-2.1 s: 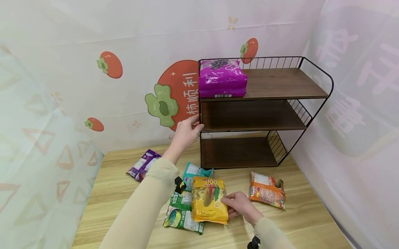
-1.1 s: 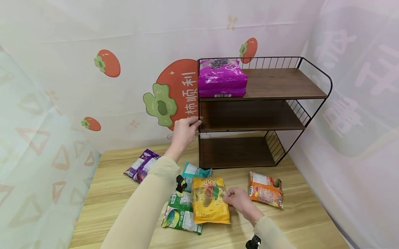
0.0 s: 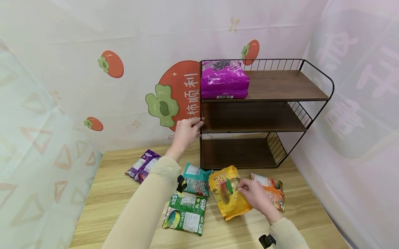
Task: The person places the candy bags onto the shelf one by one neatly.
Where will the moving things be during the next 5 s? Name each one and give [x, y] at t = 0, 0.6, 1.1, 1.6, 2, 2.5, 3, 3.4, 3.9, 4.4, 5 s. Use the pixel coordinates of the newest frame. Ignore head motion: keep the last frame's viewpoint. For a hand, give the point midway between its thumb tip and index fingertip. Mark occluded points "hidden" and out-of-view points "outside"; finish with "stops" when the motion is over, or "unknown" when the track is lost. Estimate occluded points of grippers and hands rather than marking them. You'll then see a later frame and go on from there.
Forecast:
yellow mango candy bag: [230, 193] [238, 181] [245, 172] [250, 165] [253, 162] [253, 158] [257, 154] [265, 143] [271, 132] [278, 120] [288, 107]
right hand: [235, 192] [246, 180] [257, 170] [265, 162] [269, 158] [271, 155] [277, 149] [288, 140] [296, 130] [306, 120] [315, 107]

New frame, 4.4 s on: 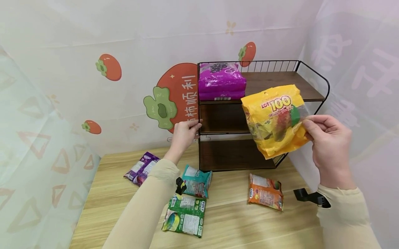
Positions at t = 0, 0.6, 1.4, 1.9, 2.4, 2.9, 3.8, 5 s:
yellow mango candy bag: [276, 121] [284, 107] [288, 99] [285, 95] [282, 92] stops
right hand: [303, 120] [311, 107] [313, 102] unknown

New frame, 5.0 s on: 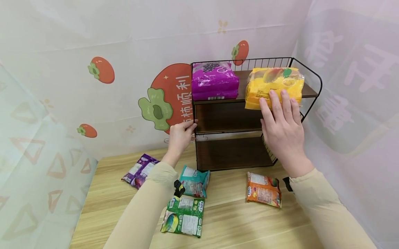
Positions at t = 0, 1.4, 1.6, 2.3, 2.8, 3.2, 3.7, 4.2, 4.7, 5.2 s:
yellow mango candy bag: [274, 87] [286, 78] [287, 78] stops
left hand: [193, 122] [193, 122] [193, 122] [193, 122] [192, 125] [191, 132] [186, 150] [178, 165] [178, 178] [175, 188]
right hand: [261, 107] [288, 88] [288, 88] [289, 98] [305, 104] [311, 107] [304, 110] [300, 113] stops

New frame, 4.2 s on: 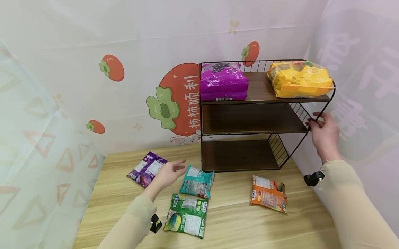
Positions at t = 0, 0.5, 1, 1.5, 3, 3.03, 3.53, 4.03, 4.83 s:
green Fox's candy bag: [186, 215] [186, 215] [186, 215] [186, 215] [187, 216] [187, 216] [188, 220] [181, 219] [167, 196]
left hand: [183, 165] [183, 177] [179, 188] [177, 194] [181, 204] [181, 204] [174, 205] [168, 203] [157, 184]

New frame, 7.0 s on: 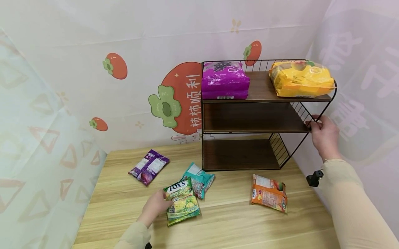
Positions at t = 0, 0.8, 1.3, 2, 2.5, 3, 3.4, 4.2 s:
green Fox's candy bag: [181, 201] [182, 201] [183, 200] [183, 192] [190, 188] [197, 183] [204, 179] [216, 169]
left hand: [166, 203] [166, 211] [167, 208] [168, 196] [173, 190] [180, 184] [188, 179] [199, 169]

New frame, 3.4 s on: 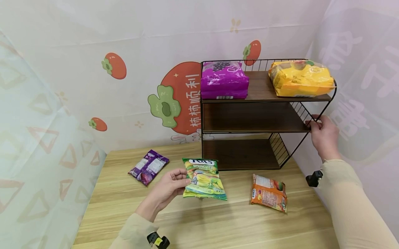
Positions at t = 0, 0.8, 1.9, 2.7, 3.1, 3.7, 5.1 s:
green Fox's candy bag: [204, 179] [216, 169] [225, 153] [226, 141] [226, 138] [225, 139] [223, 131]
left hand: [187, 179] [199, 169] [207, 152] [209, 140] [208, 137] [207, 140] [202, 131]

